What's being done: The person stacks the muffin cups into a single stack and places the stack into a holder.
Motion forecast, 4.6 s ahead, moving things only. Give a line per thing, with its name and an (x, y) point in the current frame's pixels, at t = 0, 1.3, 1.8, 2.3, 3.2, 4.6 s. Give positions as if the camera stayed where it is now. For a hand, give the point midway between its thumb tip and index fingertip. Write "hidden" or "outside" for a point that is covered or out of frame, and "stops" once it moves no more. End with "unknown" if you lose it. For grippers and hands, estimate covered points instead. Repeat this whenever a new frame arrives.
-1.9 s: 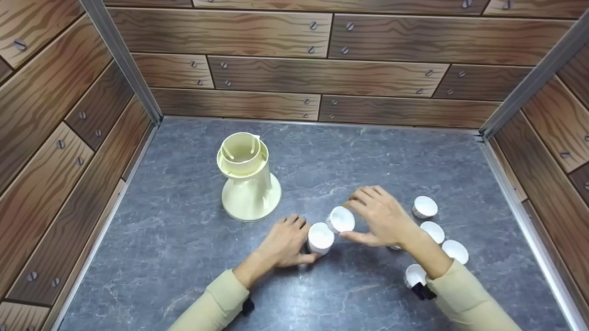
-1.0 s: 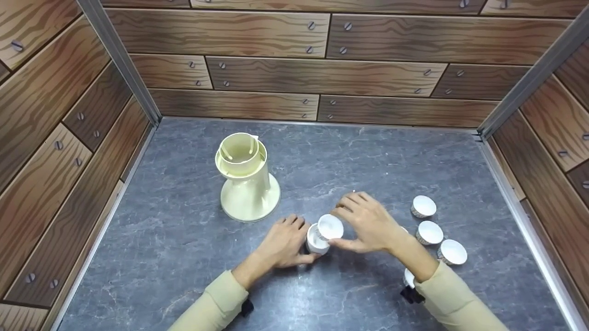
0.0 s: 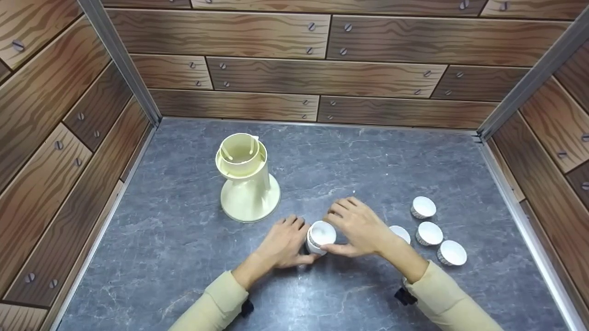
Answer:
right hand: (331, 236) (327, 238) (327, 238) (330, 236) (355, 235) (394, 231)

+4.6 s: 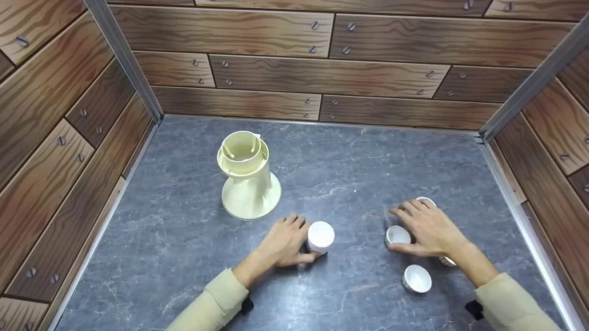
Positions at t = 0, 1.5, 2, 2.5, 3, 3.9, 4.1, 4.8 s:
white patterned muffin cup: (398, 237) (398, 238) (397, 238) (396, 237) (391, 235) (381, 229) (379, 229) (363, 228)
right hand: (395, 231) (402, 241) (402, 241) (401, 240) (396, 238) (386, 233) (383, 232) (369, 232)

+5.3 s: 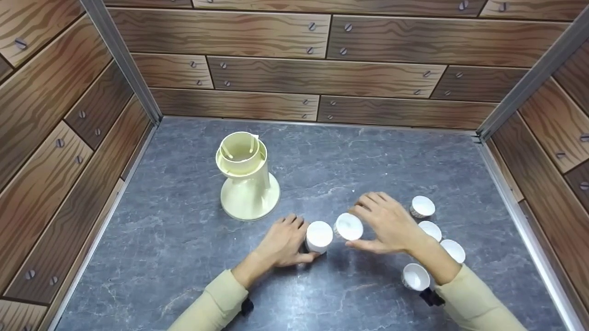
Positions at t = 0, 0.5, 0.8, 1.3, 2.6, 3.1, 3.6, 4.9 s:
white patterned muffin cup: (349, 227) (337, 227) (333, 227) (326, 231) (320, 233) stops
right hand: (354, 231) (343, 231) (339, 232) (332, 234) (327, 237) (326, 238) (326, 238) (352, 242)

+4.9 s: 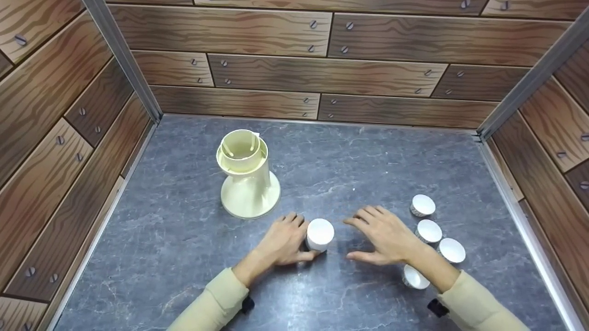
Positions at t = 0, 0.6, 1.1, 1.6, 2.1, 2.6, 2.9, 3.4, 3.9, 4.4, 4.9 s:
white patterned muffin cup: (415, 277) (415, 277) (415, 277) (415, 277) (416, 275) (416, 272) (414, 271) (411, 266) (401, 257) (388, 252) (381, 243)
right hand: (352, 240) (372, 246) (390, 253) (401, 262) (408, 271) (415, 274) (416, 273) (412, 269) (403, 261) (391, 254) (384, 246)

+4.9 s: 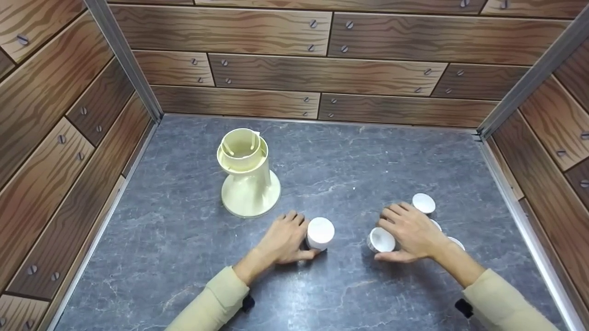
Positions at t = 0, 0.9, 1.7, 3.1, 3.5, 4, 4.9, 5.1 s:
white patterned muffin cup: (381, 241) (362, 229) (346, 224) (323, 229) stops
right hand: (384, 245) (365, 233) (348, 228) (327, 231) stops

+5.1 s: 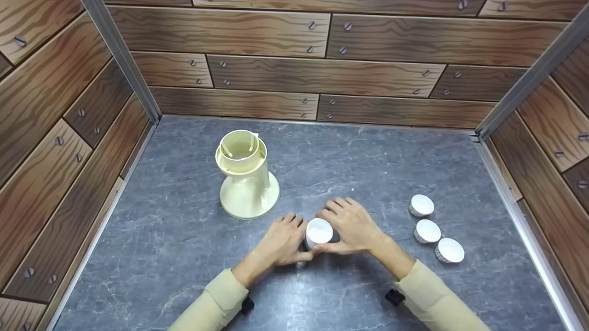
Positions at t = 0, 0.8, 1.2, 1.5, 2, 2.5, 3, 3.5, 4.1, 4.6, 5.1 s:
right hand: (324, 235) (338, 233) (348, 232) (354, 232) (369, 230) (389, 228) (407, 229) (425, 231) (441, 238) (451, 247) (454, 254)

